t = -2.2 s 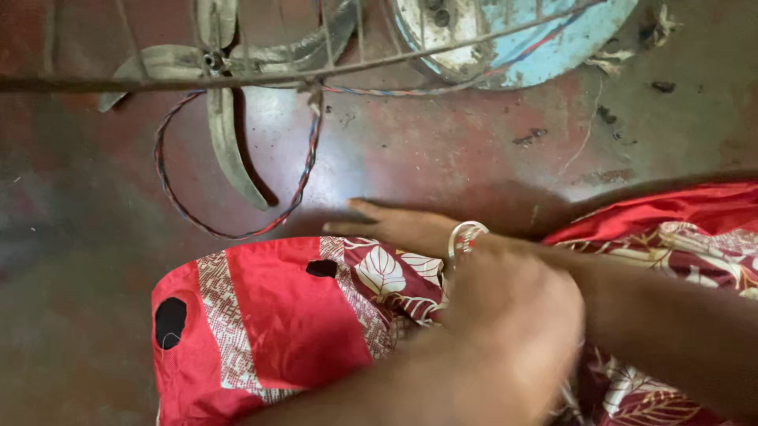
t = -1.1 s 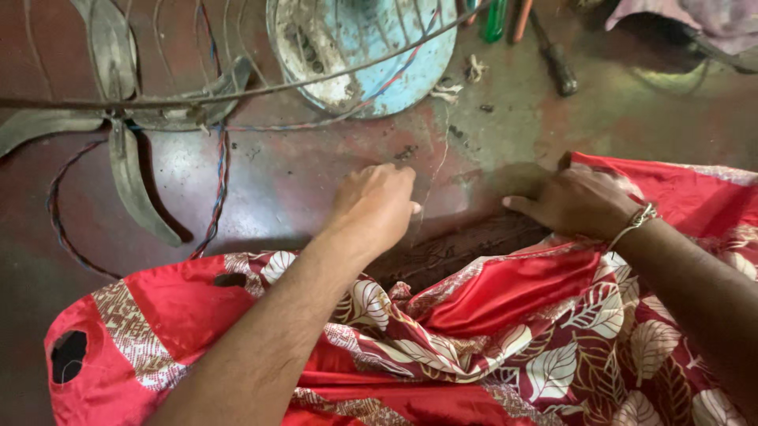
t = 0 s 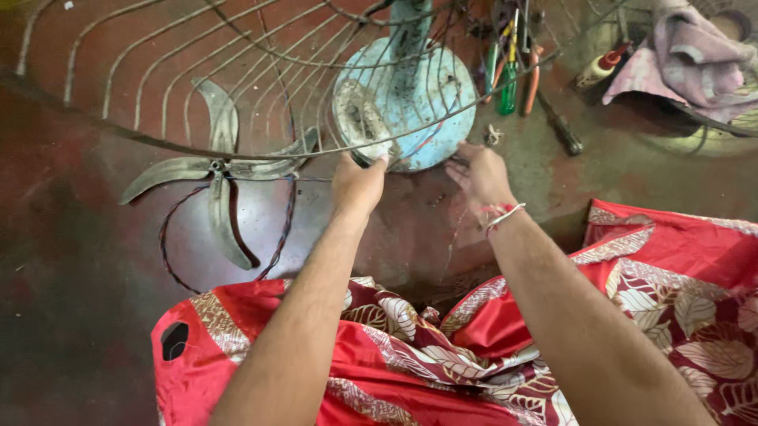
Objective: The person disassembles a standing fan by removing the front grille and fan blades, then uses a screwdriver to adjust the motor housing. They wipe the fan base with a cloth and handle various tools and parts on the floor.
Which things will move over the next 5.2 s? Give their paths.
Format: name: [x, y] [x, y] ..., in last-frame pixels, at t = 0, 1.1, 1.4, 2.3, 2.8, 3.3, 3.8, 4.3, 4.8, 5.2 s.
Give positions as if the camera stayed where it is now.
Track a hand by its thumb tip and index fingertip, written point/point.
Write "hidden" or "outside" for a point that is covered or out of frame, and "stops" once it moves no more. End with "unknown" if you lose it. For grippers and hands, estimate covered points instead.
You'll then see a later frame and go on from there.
standing fan with blue base and rear wire guard: [405, 53] [403, 34] outside outside outside outside outside outside stops
left hand: [383, 157]/[359, 150] [378, 151]/[349, 127] [405, 149]/[391, 131] [406, 117]/[402, 99] [399, 104]/[413, 108] outside outside outside outside outside
right hand: [459, 143]/[455, 141] [484, 170]/[484, 150] [539, 162]/[539, 148] [499, 183]/[509, 167] [508, 169]/[511, 160] [472, 16]/outside outside outside outside outside

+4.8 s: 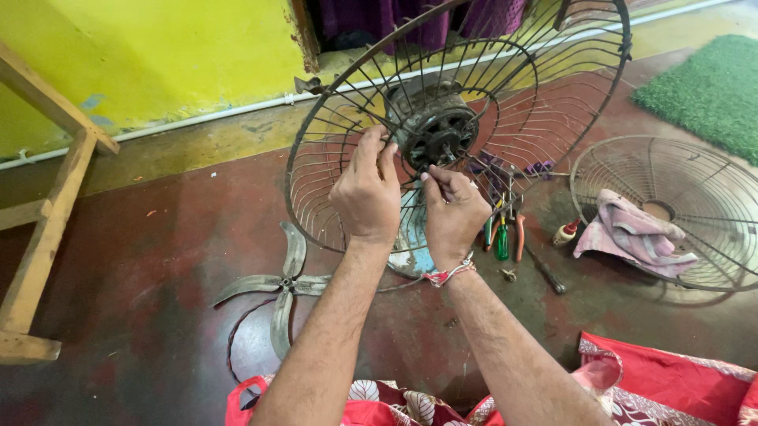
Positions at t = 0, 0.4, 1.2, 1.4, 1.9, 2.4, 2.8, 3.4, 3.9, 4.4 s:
left hand: [391, 144]/[378, 129] [393, 145]/[380, 129] [393, 147]/[378, 131] [394, 147]/[380, 129] [394, 147]/[381, 129] [395, 148]/[381, 128] [399, 162]/[386, 131] [397, 173]/[398, 147] [399, 184]/[403, 151] [391, 186]/[397, 149]
right hand: [427, 175]/[435, 170] [429, 170]/[436, 172] [426, 175]/[437, 182] [426, 167]/[431, 178] [427, 168]/[430, 177] [428, 164]/[432, 178] [427, 162]/[432, 177] [425, 167]/[435, 172] [430, 163]/[440, 166] [431, 155]/[438, 166]

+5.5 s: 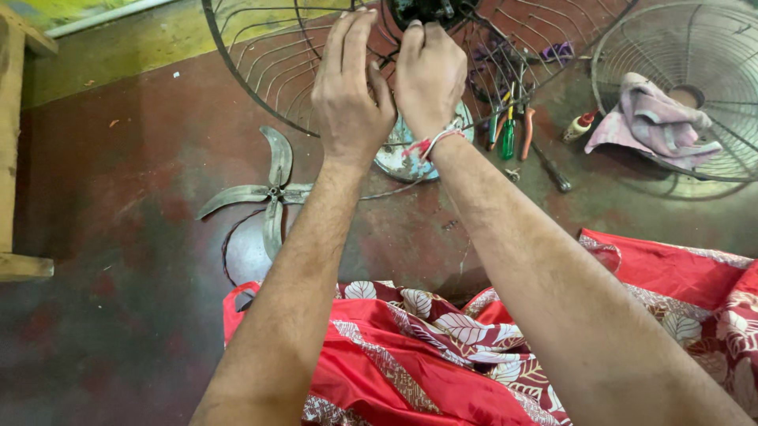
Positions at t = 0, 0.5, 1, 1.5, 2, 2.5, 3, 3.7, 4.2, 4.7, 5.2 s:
standing fan with blue base and rear wire guard: [426, 35] [421, 65] [421, 65] [421, 65] [421, 65] [421, 65] [421, 65] [419, 45] [427, 35] [439, 36] [442, 15]
orange-handled pliers: [520, 121] [520, 121] [520, 121] [520, 121] [520, 121] [520, 121] [520, 121] [520, 121] [520, 121] [520, 121] [524, 102]
left hand: [369, 65]/[365, 13] [380, 94]/[379, 52] [466, 200]/[465, 173] [470, 221]/[474, 190] [467, 224]/[472, 196] [469, 222]/[472, 196] [457, 218]/[456, 180] [431, 189]/[412, 150] [424, 191]/[399, 155] [420, 176]/[402, 154] [423, 173]/[413, 167]
right hand: [416, 20]/[415, 42] [427, 52]/[423, 88] [524, 188]/[537, 190] [522, 203]/[541, 179] [552, 197]/[566, 189] [555, 209]/[562, 206] [514, 182]/[530, 157] [446, 156]/[464, 130] [432, 179]/[456, 151] [470, 178]/[467, 151] [478, 170]/[493, 135]

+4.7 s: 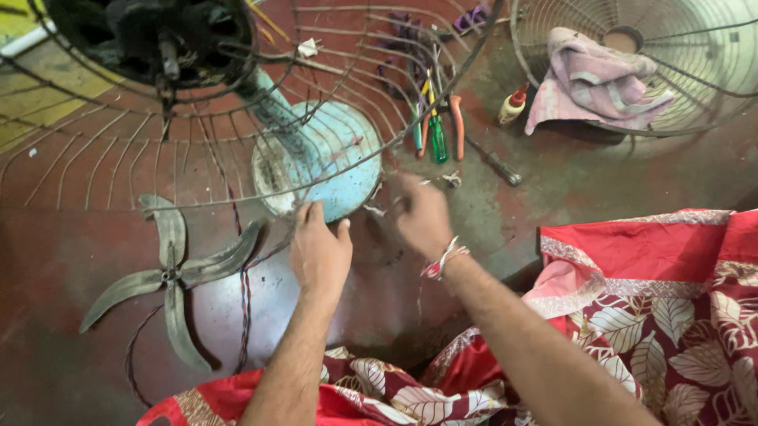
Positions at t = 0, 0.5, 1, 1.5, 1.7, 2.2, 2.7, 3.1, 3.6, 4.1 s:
standing fan with blue base and rear wire guard: [258, 95] [238, 87] stops
round wire front grille: [634, 47] [634, 47] [634, 47] [634, 47] [626, 6] outside [625, 15] [633, 21] [617, 24] [620, 34]
pink cloth: [597, 83] [597, 83] [597, 83] [581, 57] [579, 50] [626, 4] [584, 80] [593, 83] outside outside
orange-handled pliers: [445, 109] [436, 110] [431, 98] stops
left hand: [345, 221]/[317, 201] [347, 218]/[335, 211] [372, 223]/[362, 203] [385, 233]/[380, 209] [384, 233]/[378, 211] [389, 232]/[385, 210] [420, 229]/[417, 206] [418, 234]/[416, 211] [420, 218]/[417, 196] [437, 210]/[437, 188]
right hand: [406, 204]/[394, 174] [415, 188]/[421, 145] [463, 156]/[466, 133] [536, 112]/[548, 82] [567, 92]/[564, 85] [619, 38]/[616, 28] [571, 126]/[564, 119] [583, 102]/[608, 66] outside outside

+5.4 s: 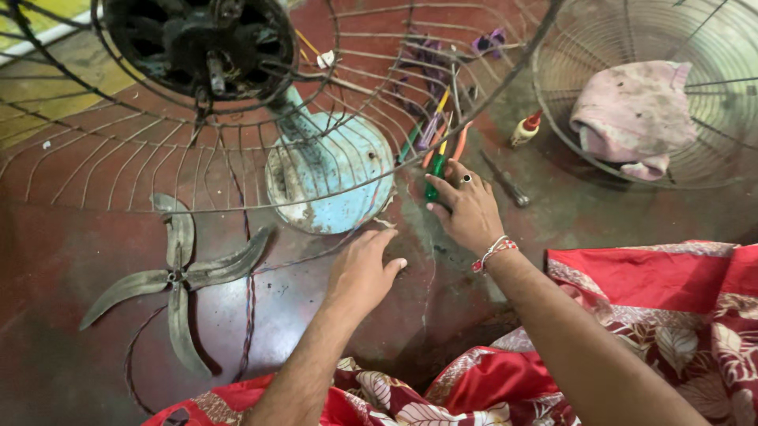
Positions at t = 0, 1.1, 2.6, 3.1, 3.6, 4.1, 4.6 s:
grey four-blade fan propeller: [176, 277] [176, 277] [204, 268] [201, 262] stops
green-handled screwdriver with yellow shaft: [437, 166] [421, 195] [421, 195] [421, 195] [421, 195] [431, 182] [425, 221]
left hand: [402, 263]/[391, 230] [340, 261]/[320, 251] [300, 234]/[288, 228] [368, 240]/[358, 232] [376, 251]/[368, 243] [377, 249]/[367, 241] [400, 231]/[397, 230]
right hand: [433, 207]/[433, 176] [400, 229]/[412, 220] [419, 232]/[425, 218] [473, 225]/[469, 219] [466, 211]/[469, 202] [445, 205]/[449, 194] [464, 237]/[459, 222]

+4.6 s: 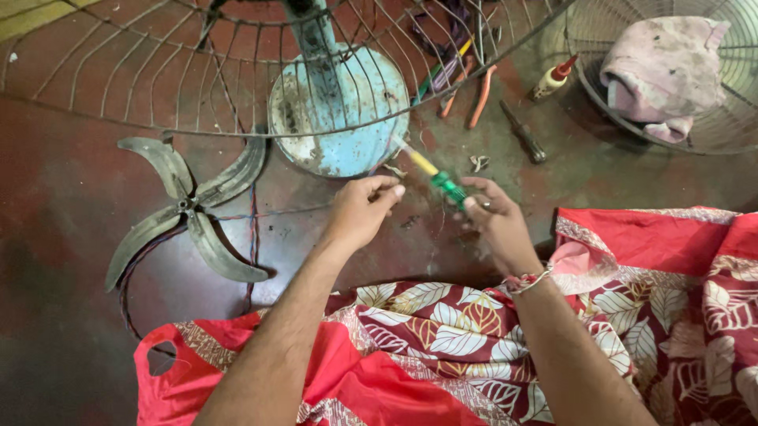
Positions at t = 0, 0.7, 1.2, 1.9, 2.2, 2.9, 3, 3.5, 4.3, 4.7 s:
green-handled screwdriver with yellow shaft: [436, 176] [373, 195] [371, 197] [379, 191] [386, 193] [388, 189] [386, 185] [396, 186] [392, 194] [413, 225]
small crumpled cloth scraps: [478, 163] [441, 169] [404, 152] [413, 150] [416, 153] [454, 121] [461, 93] [442, 21] outside outside
left hand: [399, 192]/[395, 191] [371, 190]/[373, 203] [368, 191]/[370, 203] [370, 191]/[372, 203] [373, 191]/[374, 204] [373, 191]/[374, 203] [374, 189]/[375, 202] [386, 192]/[387, 201] [395, 183]/[395, 186] [367, 179]/[357, 175]
right hand: [463, 201]/[460, 186] [443, 169]/[445, 159] [398, 155]/[405, 144] [422, 147]/[422, 142] [425, 155]/[428, 141] [466, 127]/[465, 127] [479, 118]/[478, 121] [482, 43]/[500, 16] [394, 211]/[395, 213] [430, 227]/[430, 212]

